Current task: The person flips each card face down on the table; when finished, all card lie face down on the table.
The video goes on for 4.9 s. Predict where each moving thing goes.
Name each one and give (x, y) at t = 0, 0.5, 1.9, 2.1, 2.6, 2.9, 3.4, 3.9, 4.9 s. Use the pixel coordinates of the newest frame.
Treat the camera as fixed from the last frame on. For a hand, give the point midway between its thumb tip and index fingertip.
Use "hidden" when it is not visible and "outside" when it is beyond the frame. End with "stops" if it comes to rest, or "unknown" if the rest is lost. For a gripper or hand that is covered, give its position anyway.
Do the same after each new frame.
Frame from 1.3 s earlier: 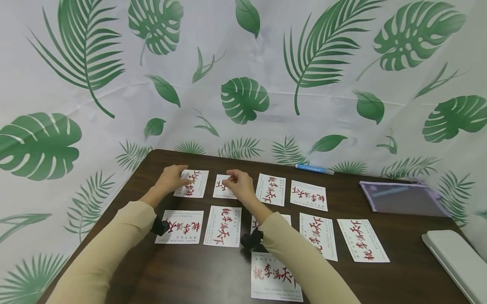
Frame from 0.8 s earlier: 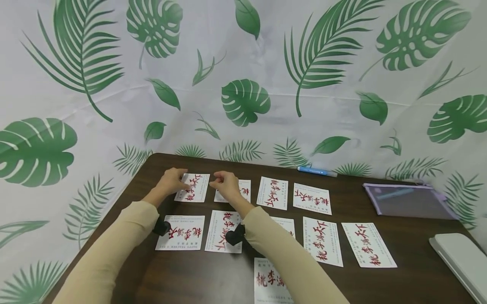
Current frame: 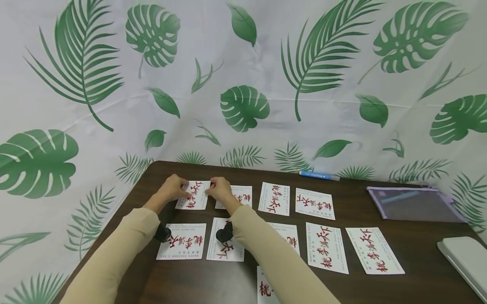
white card with red calligraphy: (194, 195) (194, 195) (201, 186) (200, 179) (203, 176) (208, 172) (201, 183) (195, 193) (194, 197)
left hand: (192, 189) (191, 189) (189, 172) (190, 167) (204, 156) (195, 164) (192, 185) (185, 195) (185, 197)
right hand: (211, 185) (210, 185) (216, 181) (208, 182) (213, 176) (221, 178) (216, 188) (209, 197) (212, 197)

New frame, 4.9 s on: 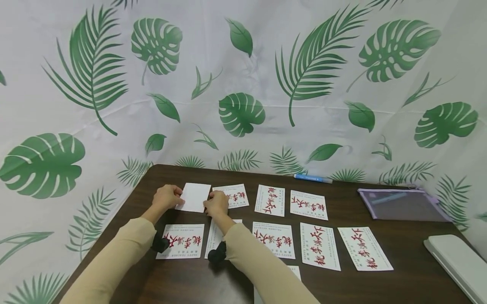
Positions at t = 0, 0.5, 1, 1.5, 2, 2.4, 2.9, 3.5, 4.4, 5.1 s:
white card with red calligraphy: (231, 197) (231, 197) (231, 197) (232, 196) (233, 195) (234, 192) (239, 177) (238, 171) (234, 187) (231, 196)
left hand: (185, 198) (199, 188) (218, 191) (219, 192) (220, 188) (222, 179) (229, 169) (237, 161) (220, 189) (219, 197)
right hand: (210, 198) (243, 183) (245, 187) (246, 187) (249, 184) (253, 184) (235, 185) (251, 174) (251, 189) (248, 198)

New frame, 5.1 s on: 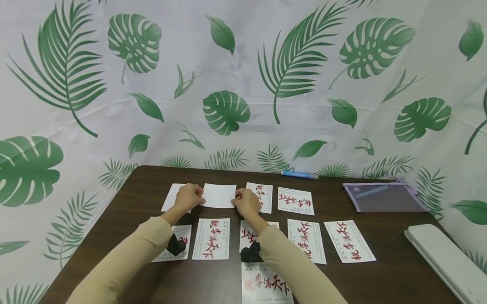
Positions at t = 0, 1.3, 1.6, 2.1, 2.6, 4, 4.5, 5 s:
white card with red calligraphy: (259, 198) (257, 199) (257, 198) (258, 197) (258, 195) (254, 181) (257, 183) (255, 195)
left hand: (206, 197) (247, 187) (250, 188) (251, 190) (250, 186) (256, 161) (246, 183) (246, 194)
right hand: (236, 197) (272, 188) (273, 189) (273, 187) (273, 184) (264, 179) (272, 185) (271, 195)

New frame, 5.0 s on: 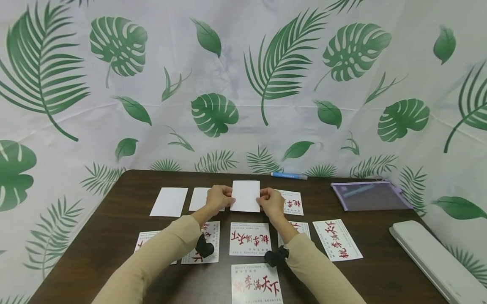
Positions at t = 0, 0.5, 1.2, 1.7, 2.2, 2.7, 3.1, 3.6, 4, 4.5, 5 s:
white card with red calligraphy: (287, 203) (287, 203) (287, 203) (287, 203) (286, 202) (287, 202) (286, 202) (284, 198) (278, 196) (279, 184) (280, 178)
left hand: (236, 195) (237, 200) (235, 203) (263, 193) (271, 193) (273, 195) (273, 197) (271, 186) (268, 181) (270, 174) (272, 169)
right hand: (260, 196) (261, 202) (262, 200) (295, 190) (301, 195) (302, 196) (305, 192) (302, 189) (299, 186) (274, 190) (296, 181)

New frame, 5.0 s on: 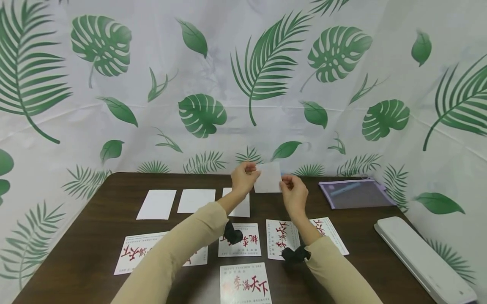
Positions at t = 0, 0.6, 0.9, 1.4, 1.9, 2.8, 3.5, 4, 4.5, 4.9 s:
white card with red calligraphy: (268, 177) (270, 187) (272, 194) (273, 201) stops
white card with red calligraphy: (142, 253) (142, 253) (142, 253) (142, 253) (142, 253) (142, 253) (142, 249) (142, 249) (143, 244) (160, 222)
left hand: (260, 169) (257, 189) (259, 195) (261, 203) (261, 201) (166, 215) (132, 237) (131, 240) (133, 229) (144, 210)
right hand: (284, 180) (289, 189) (289, 195) (290, 202) (290, 198) (192, 215) (167, 233) (168, 234) (171, 227) (182, 207)

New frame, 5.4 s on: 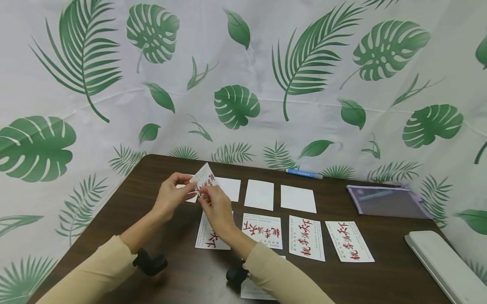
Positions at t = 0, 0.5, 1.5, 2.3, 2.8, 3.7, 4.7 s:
white card with red calligraphy: (201, 182) (194, 189) (171, 216) stops
white card with red calligraphy: (214, 230) (214, 230) (214, 230) (214, 230) (217, 229) (216, 222) (220, 194)
left hand: (197, 181) (182, 183) (159, 212) (163, 211) (209, 214) (210, 202) (219, 177)
right hand: (203, 195) (214, 191) (192, 217) (207, 208) (233, 214) (235, 205) (227, 195)

